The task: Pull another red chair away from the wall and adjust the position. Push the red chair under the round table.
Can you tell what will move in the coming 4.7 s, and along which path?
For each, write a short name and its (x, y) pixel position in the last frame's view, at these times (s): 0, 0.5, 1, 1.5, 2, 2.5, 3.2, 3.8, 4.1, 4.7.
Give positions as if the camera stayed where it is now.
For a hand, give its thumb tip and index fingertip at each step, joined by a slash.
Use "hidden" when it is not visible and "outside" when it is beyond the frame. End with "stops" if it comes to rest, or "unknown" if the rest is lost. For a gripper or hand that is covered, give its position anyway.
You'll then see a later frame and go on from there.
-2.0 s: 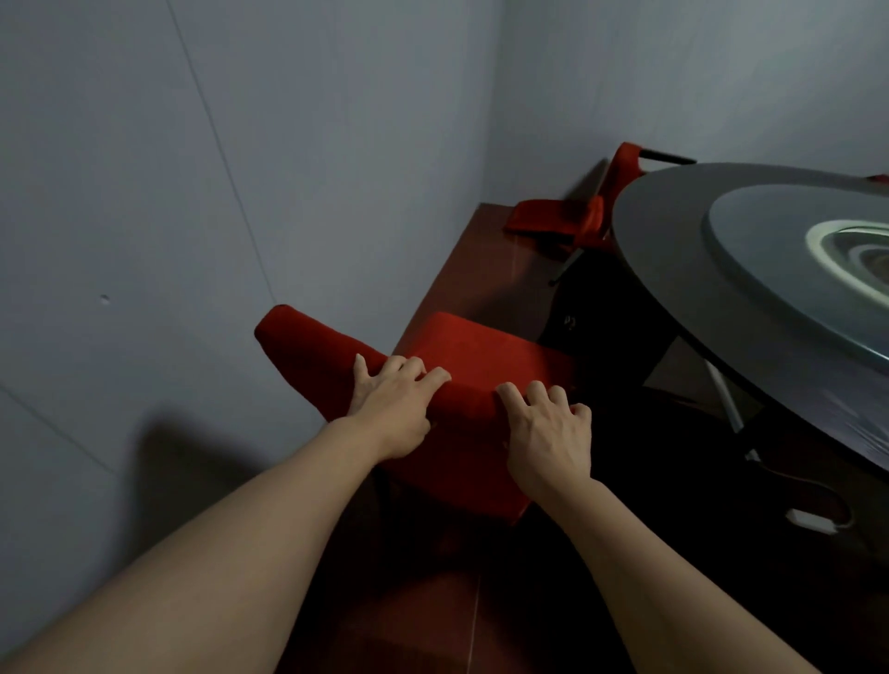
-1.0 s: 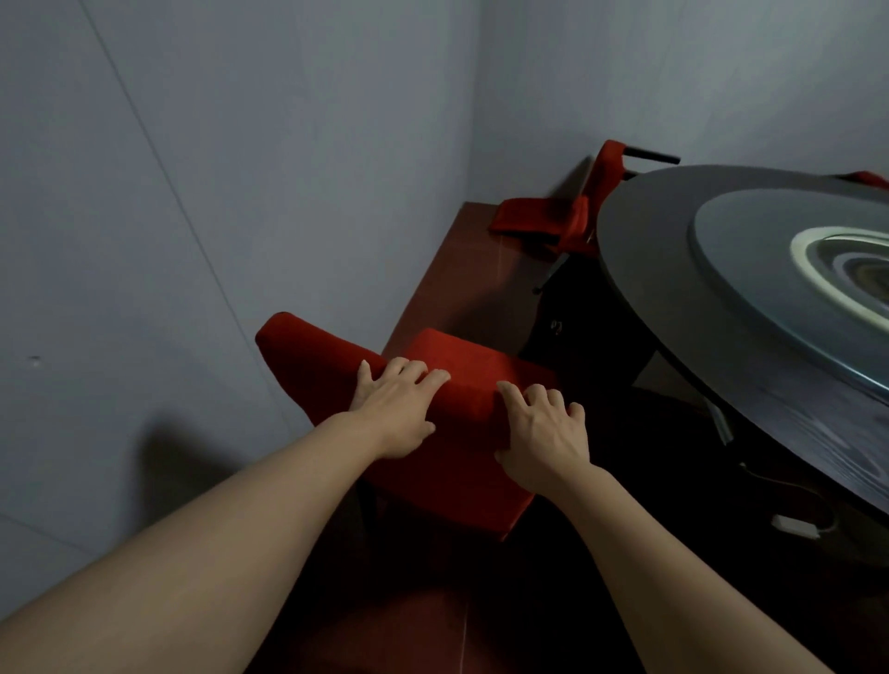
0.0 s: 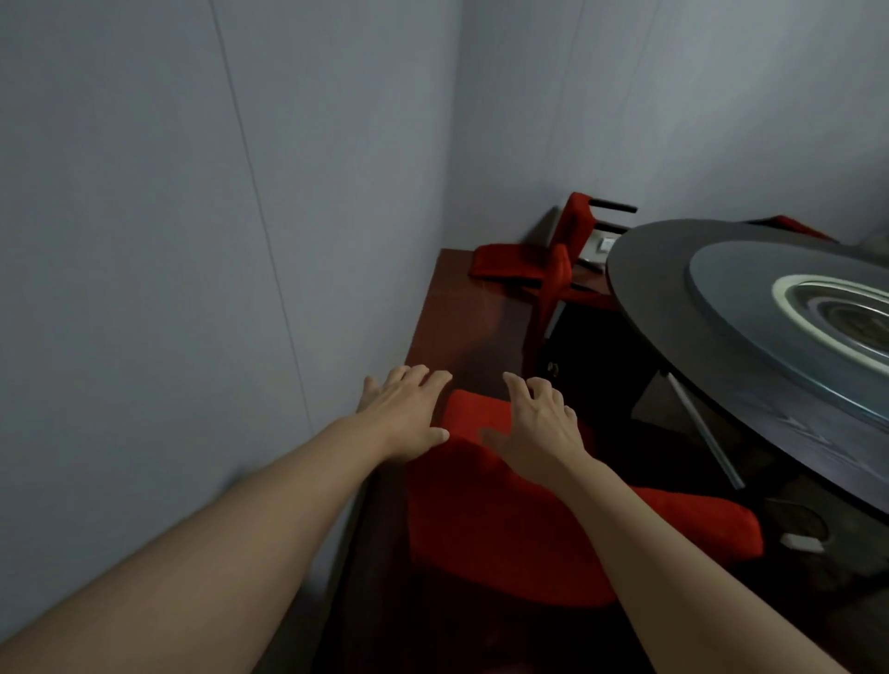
red fabric-covered chair: (521, 514) (521, 514) (521, 514) (521, 514) (521, 514) (521, 514) (521, 514) (540, 507) (574, 530) (585, 539)
left hand: (450, 427)/(448, 362) (464, 353)/(471, 311) (528, 325)/(543, 291) (603, 327)/(627, 301) (647, 388)/(684, 364) (666, 441)/(714, 419) (626, 496)/(624, 456) (599, 509)/(638, 467) (694, 555)/(722, 504) (743, 546)/(705, 491)
right hand: (475, 423)/(507, 368) (489, 359)/(519, 319) (548, 334)/(583, 301) (620, 342)/(665, 313) (674, 414)/(734, 394) (702, 469)/(781, 456) (632, 507)/(668, 465) (637, 525)/(671, 483) (734, 567)/(752, 513) (797, 553)/(754, 505)

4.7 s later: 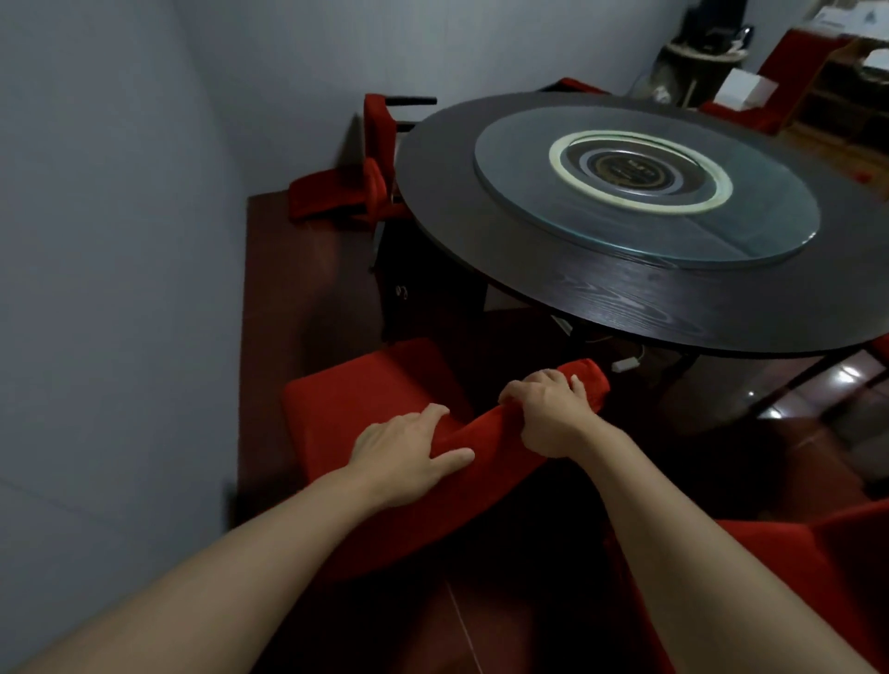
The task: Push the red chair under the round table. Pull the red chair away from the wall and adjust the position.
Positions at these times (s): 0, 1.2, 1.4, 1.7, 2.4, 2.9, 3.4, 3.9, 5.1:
red fabric-covered chair: (424, 459) (480, 511) (480, 511) (480, 511) (480, 511) hidden hidden hidden hidden
left hand: (472, 444)/(448, 398) (321, 278)/(336, 231) (330, 250)/(345, 205) (337, 217)/(354, 179) (311, 141)/(327, 117) (299, 122)/(311, 99) (285, 85)/(295, 69) (299, 71)/(307, 57) (310, 75)/(322, 69)
right hand: (529, 423)/(498, 390) (346, 287)/(384, 240) (349, 264)/(385, 221) (357, 224)/(391, 186) (327, 156)/(357, 132) (316, 134)/(342, 111) (302, 98)/(325, 80) (312, 86)/(331, 74) (318, 83)/(335, 77)

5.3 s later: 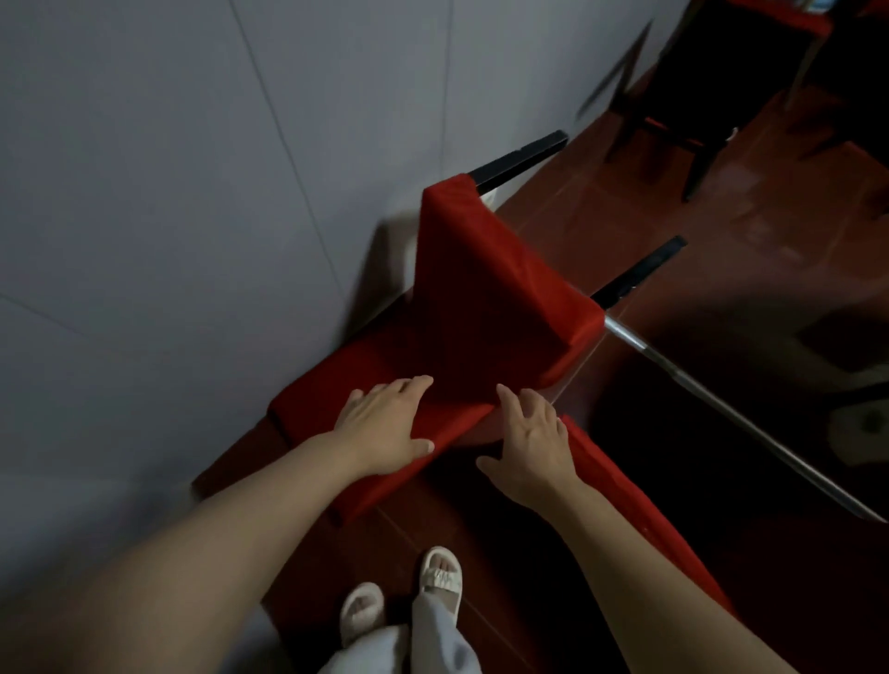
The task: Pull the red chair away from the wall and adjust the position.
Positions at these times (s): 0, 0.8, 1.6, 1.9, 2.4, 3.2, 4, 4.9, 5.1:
red fabric-covered chair: (444, 347) (444, 347) (444, 347) (444, 347) (424, 384) (422, 391) (432, 391) (508, 301) (537, 274)
left hand: (435, 439)/(431, 365) (326, 502)/(327, 453) (324, 504)/(344, 471) (326, 495)/(345, 468) (328, 502)/(345, 466) (316, 481)/(343, 461) (328, 478)/(353, 461) (379, 375)/(428, 351) (411, 346)/(468, 310)
right hand: (476, 455)/(502, 379) (364, 500)/(366, 460) (367, 508)/(353, 477) (368, 499)/(350, 474) (369, 501)/(355, 475) (360, 493)/(352, 481) (371, 492)/(365, 477) (452, 417)/(452, 372) (469, 400)/(488, 336)

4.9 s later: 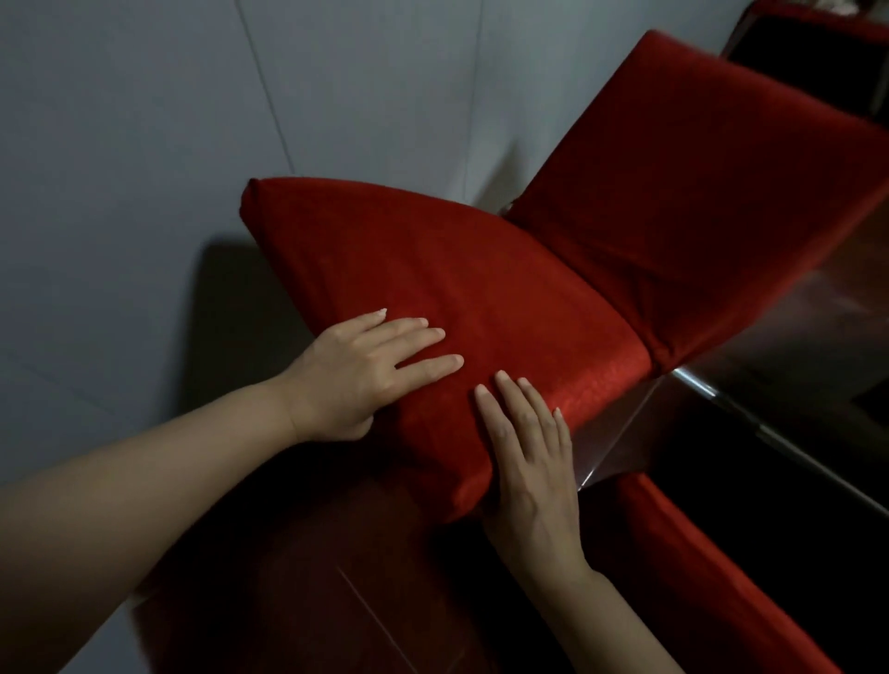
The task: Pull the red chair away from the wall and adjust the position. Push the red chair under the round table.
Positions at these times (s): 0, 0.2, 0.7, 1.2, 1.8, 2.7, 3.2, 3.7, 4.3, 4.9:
red fabric-covered chair: (569, 285) (617, 240) (709, 136) (740, 79) (765, 50) (787, 51) (798, 42) (693, 250) stops
left hand: (362, 385)/(445, 348) (415, 331)/(516, 273) (619, 125)/(747, 4) outside outside outside outside outside (794, 273)/outside (586, 386)/(664, 355)
right hand: (482, 465)/(485, 381) (516, 432)/(555, 310) (788, 131)/(801, 45) outside outside outside outside outside (863, 339)/outside (591, 448)/(694, 444)

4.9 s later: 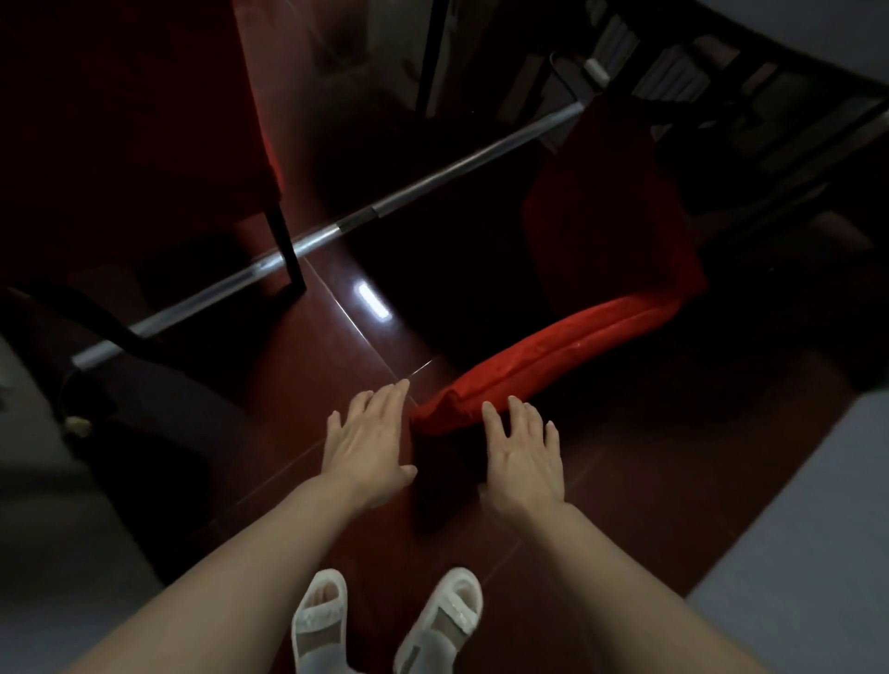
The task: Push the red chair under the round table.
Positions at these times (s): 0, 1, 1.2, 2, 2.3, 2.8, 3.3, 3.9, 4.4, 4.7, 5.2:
red fabric-covered chair: (604, 299) (601, 300) (600, 302) (612, 319) (641, 305) (758, 277) (859, 244) outside outside outside outside
left hand: (417, 461)/(399, 369) (465, 425)/(448, 379) (465, 414)/(452, 382) (468, 447)/(462, 412) (533, 419)/(526, 380) (801, 362)/(800, 313) outside outside outside outside outside
right hand: (477, 477)/(489, 389) (462, 405)/(453, 360) (460, 403)/(456, 373) (480, 414)/(475, 400) (550, 383)/(539, 361) (872, 333)/(849, 283) outside outside outside outside outside

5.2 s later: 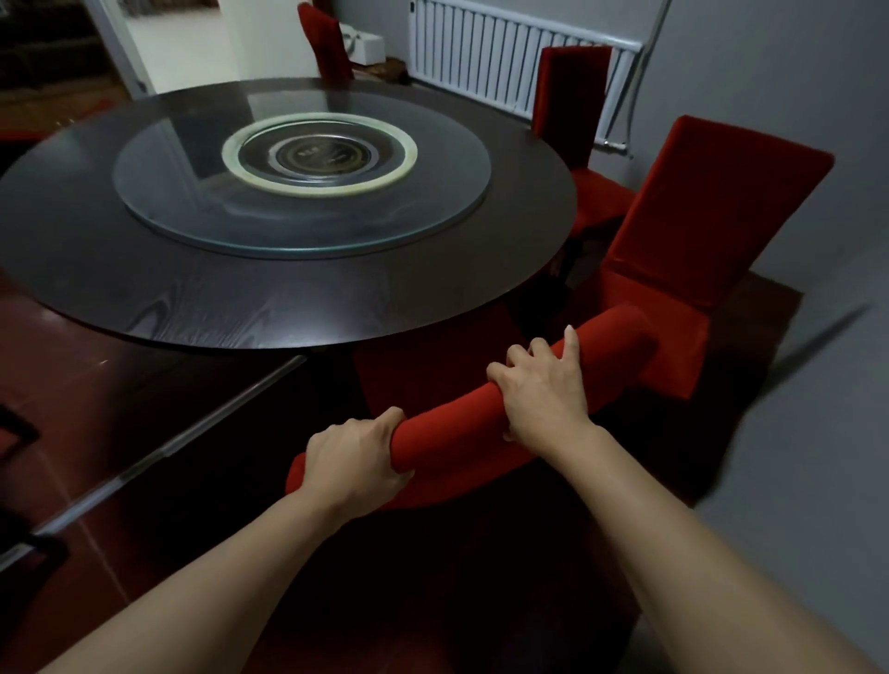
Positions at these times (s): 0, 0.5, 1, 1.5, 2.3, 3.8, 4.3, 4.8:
red fabric-covered chair: (458, 417) (542, 394) (585, 377) (619, 367) (620, 370) (404, 446) hidden hidden
left hand: (419, 454)/(406, 420) (515, 412)/(502, 380) (568, 388)/(557, 362) (597, 374)/(589, 351) (594, 380)/(586, 351) (64, 436)/(43, 370) outside outside
right hand: (498, 415)/(488, 370) (564, 385)/(545, 353) (611, 373)/(590, 342) (642, 365)/(619, 338) (640, 366)/(623, 336) (183, 411)/(199, 314) outside outside

